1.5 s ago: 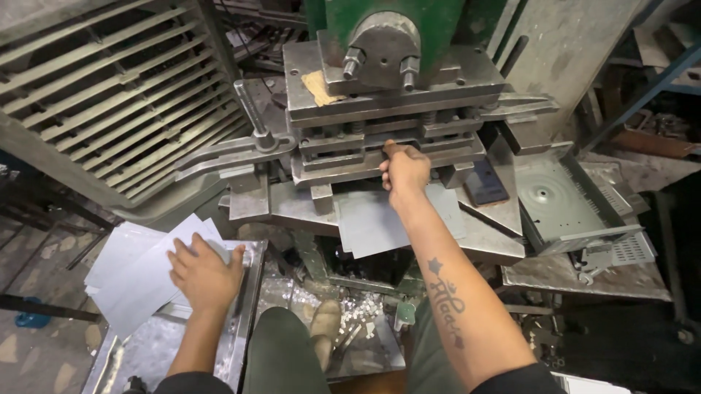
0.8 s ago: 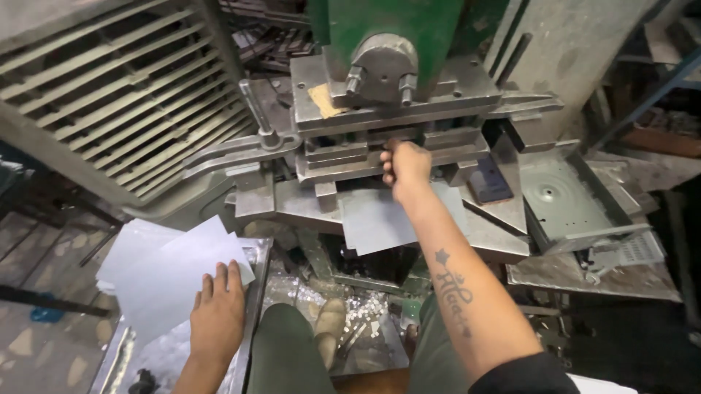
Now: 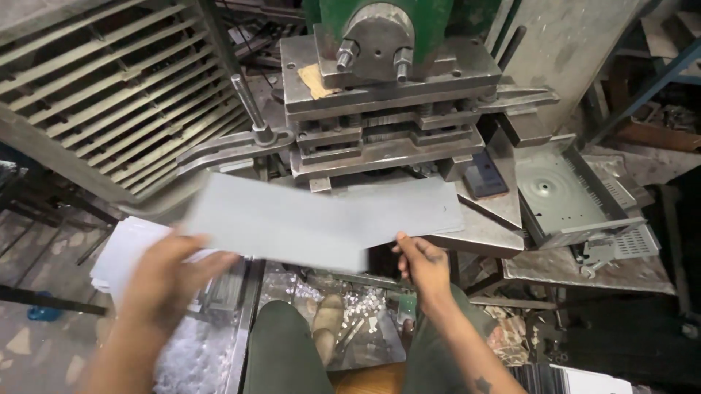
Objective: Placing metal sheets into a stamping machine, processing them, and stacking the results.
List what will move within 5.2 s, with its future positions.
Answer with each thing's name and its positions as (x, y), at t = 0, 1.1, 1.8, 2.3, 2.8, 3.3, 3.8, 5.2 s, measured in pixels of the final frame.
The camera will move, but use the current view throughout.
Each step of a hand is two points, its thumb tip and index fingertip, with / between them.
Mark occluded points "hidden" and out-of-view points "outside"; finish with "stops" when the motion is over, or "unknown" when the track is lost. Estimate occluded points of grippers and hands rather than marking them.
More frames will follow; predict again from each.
grey metal sheet: (279, 222) (390, 135) (390, 133) (402, 197) (434, 211) stops
grey metal sheet: hidden (162, 269) (164, 267) (161, 269) (180, 237) (399, 166) (380, 160) (386, 127)
left hand: (199, 246)/(204, 224) (251, 222)/(254, 215) (237, 252)/(212, 231) (233, 251)/(206, 234) (82, 197)/(104, 208) (336, 177)/(337, 175) (321, 189)/(318, 184) (223, 289)/(193, 266)
right hand: (401, 236)/(396, 252) (387, 142)/(384, 144) (394, 140)/(387, 143) (403, 223)/(399, 231) (393, 245)/(383, 255) (400, 193)/(393, 196) (379, 186)/(375, 191) (392, 134)/(384, 135)

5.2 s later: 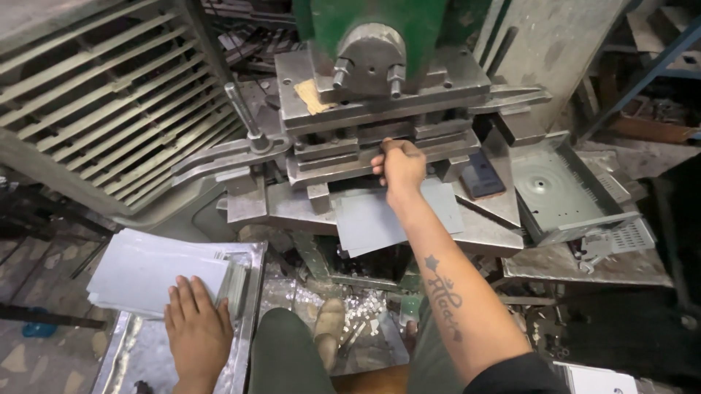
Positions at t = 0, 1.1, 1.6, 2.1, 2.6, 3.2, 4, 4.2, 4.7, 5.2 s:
grey metal sheet: (383, 135) (386, 219) (386, 219) (386, 219) (386, 219) (386, 219) hidden hidden hidden hidden
grey metal sheet: (159, 271) (169, 249) (385, 166) (384, 135) (386, 136) (386, 144) (382, 217) stops
grey metal sheet: hidden hidden (157, 268) (157, 268) (154, 264) (169, 275) (353, 196) (376, 165) (381, 135) (383, 133)
left hand: (224, 303)/(193, 280) (106, 263)/(98, 259) (326, 186)/(329, 180) (262, 232)/(270, 226) (205, 264)/(169, 259) (220, 322)/(206, 291) (286, 214)/(290, 207) (321, 187)/(328, 184) (227, 249)/(233, 242) (236, 296)/(188, 271)
right hand: (390, 142)/(382, 143) (408, 240)/(402, 257) (392, 191)/(383, 196) (371, 145)/(371, 146) (389, 142)/(384, 149) (393, 151)/(385, 150) (380, 239)/(379, 226) (385, 190)/(378, 194) (382, 147)/(378, 143) (390, 143)/(382, 147)

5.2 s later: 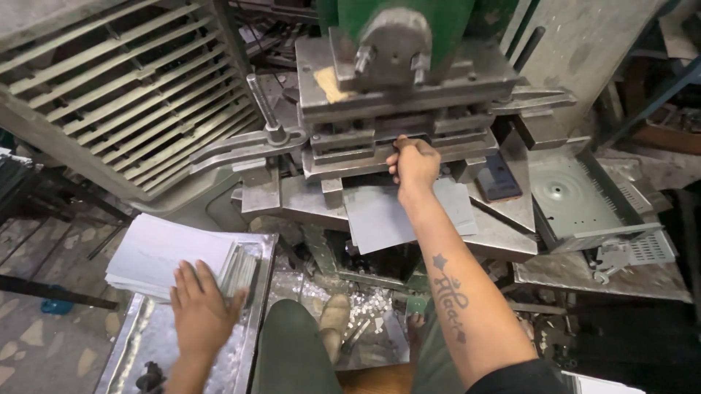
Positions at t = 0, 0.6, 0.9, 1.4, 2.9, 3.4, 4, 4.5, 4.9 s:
grey metal sheet: (401, 131) (399, 129) (412, 209) (419, 216) (419, 216) (419, 216) hidden hidden hidden
grey metal sheet: (170, 252) (178, 262) (181, 263) (315, 211) (403, 131) (409, 174) (395, 214) stops
grey metal sheet: hidden hidden hidden (160, 256) (175, 252) (186, 264) (384, 186) (402, 129) (400, 130)
left hand: (244, 288)/(197, 262) (235, 302)/(213, 280) (233, 305)/(214, 282) (240, 227)/(248, 224) (232, 271)/(206, 244) (194, 244)/(177, 246) (323, 176)/(322, 182) (302, 187)/(314, 187) (204, 213)/(198, 217)
right hand: (404, 140)/(396, 144) (400, 143)/(394, 142) (408, 238)/(410, 246) (387, 252)/(384, 245) (408, 139)/(400, 141) (416, 201)/(415, 192) (391, 221)/(389, 213) (380, 139)/(381, 139) (399, 137)/(396, 140)

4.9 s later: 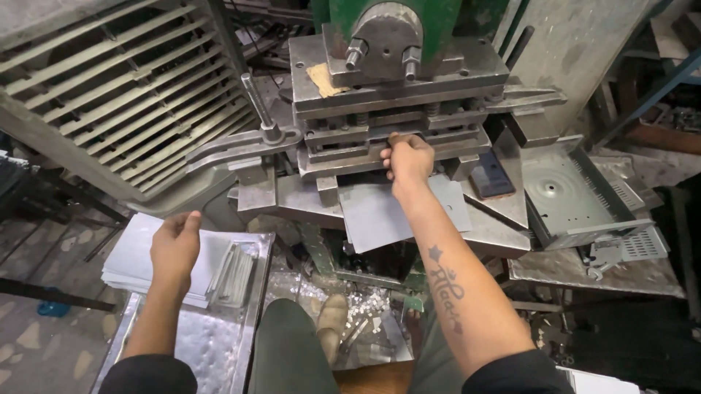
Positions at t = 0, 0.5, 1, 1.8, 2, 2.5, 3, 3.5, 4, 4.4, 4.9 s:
grey metal sheet: (394, 130) (395, 131) (384, 139) (391, 212) (391, 212) (391, 212) (391, 212) (391, 212) hidden hidden hidden
grey metal sheet: (148, 252) (179, 252) (177, 256) (343, 206) (389, 169) (396, 129) (397, 128) (396, 126) (411, 206) (391, 216) (391, 216)
grey metal sheet: hidden hidden hidden (163, 252) (163, 252) (163, 252) (163, 252) (172, 244) (200, 252) (338, 193) (412, 137)
left hand: (199, 214)/(193, 218) (241, 270)/(216, 243) (230, 287)/(214, 247) (277, 211)/(289, 203) (330, 170)/(332, 169) (285, 227)/(294, 221) (205, 226)/(205, 220) (237, 287)/(196, 262) (165, 247)/(157, 237) (258, 207)/(263, 198) (325, 163)/(341, 161)
right hand: (394, 137)/(390, 141) (398, 137)/(389, 140) (398, 142)/(392, 142) (366, 256)/(360, 240) (392, 196)/(388, 201) (380, 141)/(375, 143) (404, 135)/(395, 137) (401, 134)/(393, 134) (419, 234)/(415, 241) (392, 243)/(387, 243) (385, 153)/(382, 154)

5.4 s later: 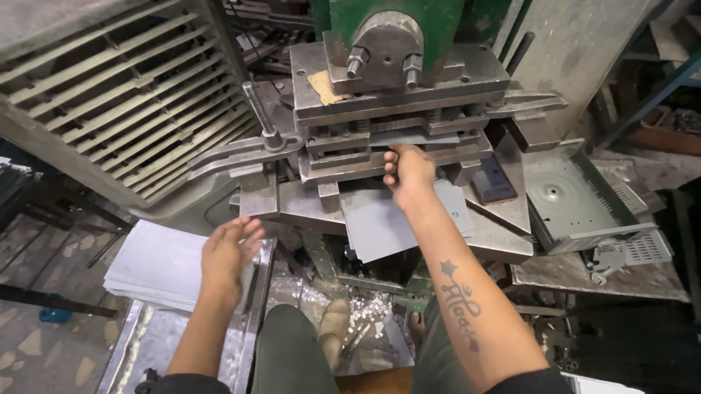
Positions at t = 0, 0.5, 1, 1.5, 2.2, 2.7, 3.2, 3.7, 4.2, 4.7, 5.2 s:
grey metal sheet: (407, 138) (398, 129) (396, 130) (396, 132) (406, 214) (393, 224) stops
grey metal sheet: (161, 260) (161, 260) (161, 260) (161, 260) (175, 254) (198, 223) (319, 219) (395, 190) (382, 149) (396, 129) (397, 132)
left hand: (237, 225)/(242, 219) (246, 273)/(202, 246) (247, 274)/(202, 247) (247, 276)/(202, 247) (230, 280)/(208, 254) (164, 221)/(165, 209) (239, 214)/(254, 200) (328, 182)/(331, 176) (321, 189)/(337, 188) (260, 236)/(270, 232) (175, 258)/(161, 257)
right hand: (394, 146)/(394, 146) (390, 141)/(382, 140) (406, 139)/(396, 140) (407, 139)/(396, 145) (421, 240)/(418, 243) (389, 255)/(379, 257) (379, 275)/(372, 277) (402, 223)/(401, 222) (402, 151)/(401, 150) (400, 141)/(398, 142) (405, 138)/(394, 146)

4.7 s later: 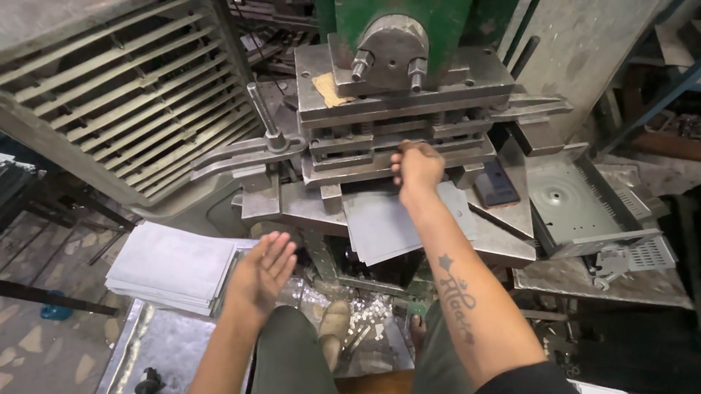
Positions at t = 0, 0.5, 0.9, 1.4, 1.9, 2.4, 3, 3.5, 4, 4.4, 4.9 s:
grey metal sheet: (401, 134) (402, 137) (403, 138) (404, 136) (412, 218) (393, 221) stops
grey metal sheet: (171, 262) (171, 262) (171, 262) (182, 261) (186, 255) (382, 208) (406, 133) (403, 133) (403, 133) (403, 133) (397, 165)
left hand: (264, 237)/(274, 234) (179, 258)/(166, 257) (238, 284)/(184, 264) (240, 289)/(195, 267) (201, 267)/(177, 252) (303, 214)/(311, 211) (289, 216)/(302, 215) (217, 244)/(229, 240) (195, 286)/(209, 281) (198, 299)/(213, 293) (210, 302)/(224, 297)
right hand: (405, 145)/(402, 146) (410, 143)/(399, 150) (401, 148)/(395, 147) (403, 143)/(397, 144) (412, 248)/(406, 251) (381, 261)/(375, 246) (383, 145)/(384, 150) (400, 143)/(397, 142) (405, 141)/(399, 143) (411, 141)/(406, 141) (410, 191)/(414, 193)

